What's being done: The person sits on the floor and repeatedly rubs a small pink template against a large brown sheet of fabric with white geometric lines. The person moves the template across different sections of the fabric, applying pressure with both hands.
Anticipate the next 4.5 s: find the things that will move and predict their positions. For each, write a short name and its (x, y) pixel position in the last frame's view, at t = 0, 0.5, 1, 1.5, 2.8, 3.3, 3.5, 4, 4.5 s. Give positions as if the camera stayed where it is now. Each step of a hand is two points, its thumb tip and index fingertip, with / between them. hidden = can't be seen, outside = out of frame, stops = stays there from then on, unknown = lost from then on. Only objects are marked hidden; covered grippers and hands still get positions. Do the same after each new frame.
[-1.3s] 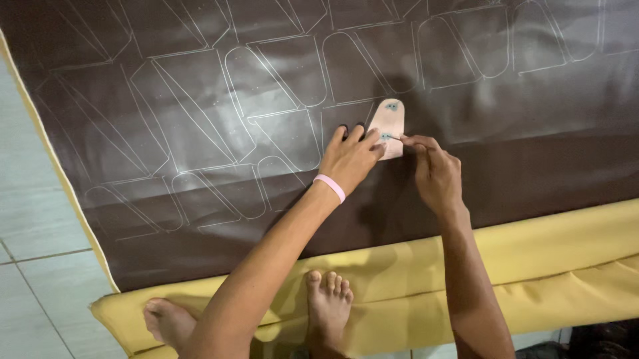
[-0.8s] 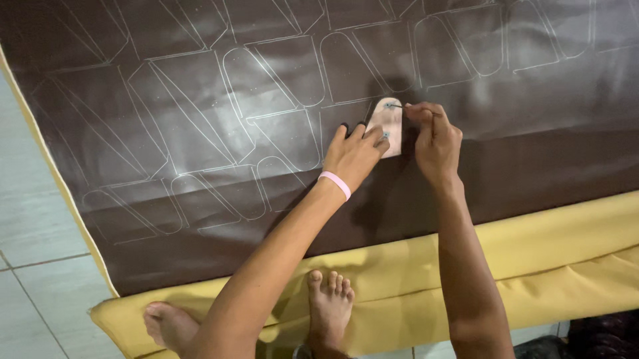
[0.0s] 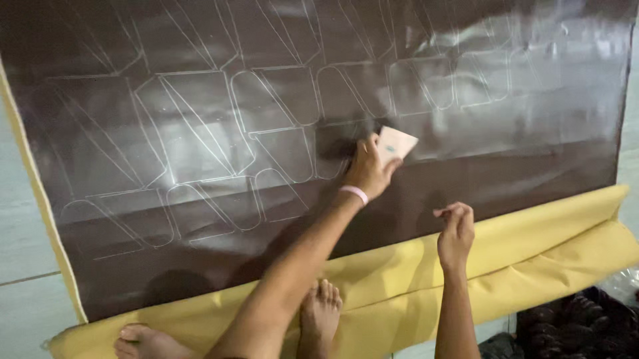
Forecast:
small pink template: (395, 146) (390, 149) (390, 146) (385, 146) (388, 140) (385, 142) (386, 142) (389, 143) (378, 135)
thin marking pen: (442, 211) hidden hidden hidden (420, 124) (384, 176) (397, 171) (406, 153) (426, 157)
left hand: (399, 159)/(378, 137) (361, 172)/(369, 157) (359, 167)/(373, 150) (377, 163)/(375, 140) (381, 160)/(387, 147) (370, 166)/(388, 145) (371, 168)/(389, 143) (373, 169)/(387, 131) (375, 153)/(364, 122)
right hand: (460, 205)/(449, 205) (384, 173)/(411, 142) (381, 171)/(407, 141) (386, 167)/(409, 141) (435, 141)/(427, 128) (406, 187)/(394, 178) (415, 180)/(406, 173) (420, 157)/(412, 152) (443, 165)/(436, 159)

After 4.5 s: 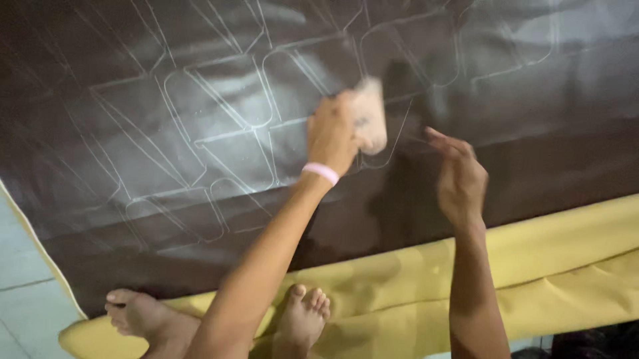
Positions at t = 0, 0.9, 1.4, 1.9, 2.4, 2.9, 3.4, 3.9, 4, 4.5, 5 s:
small pink template: (368, 116) (401, 130) (400, 128) (401, 123) (411, 129) (397, 124) (404, 130) stops
thin marking pen: (425, 141) hidden hidden hidden hidden (419, 144) (408, 165) (420, 132) (418, 132) (424, 100) (419, 94)
left hand: (368, 137)/(350, 102) (370, 142)/(386, 127) (368, 140)/(383, 124) (394, 141)/(400, 113) (391, 162)/(419, 138) (397, 156)/(400, 141) (386, 145)/(395, 148) stops
right hand: (449, 149)/(439, 142) (400, 160)/(423, 124) (397, 159)/(422, 124) (424, 138)/(436, 117) (407, 166)/(397, 156) (441, 170)/(425, 151) (434, 172)/(420, 166) (442, 137)/(434, 131) (441, 136)/(433, 132) (452, 103)/(444, 100) (438, 96)/(432, 93)

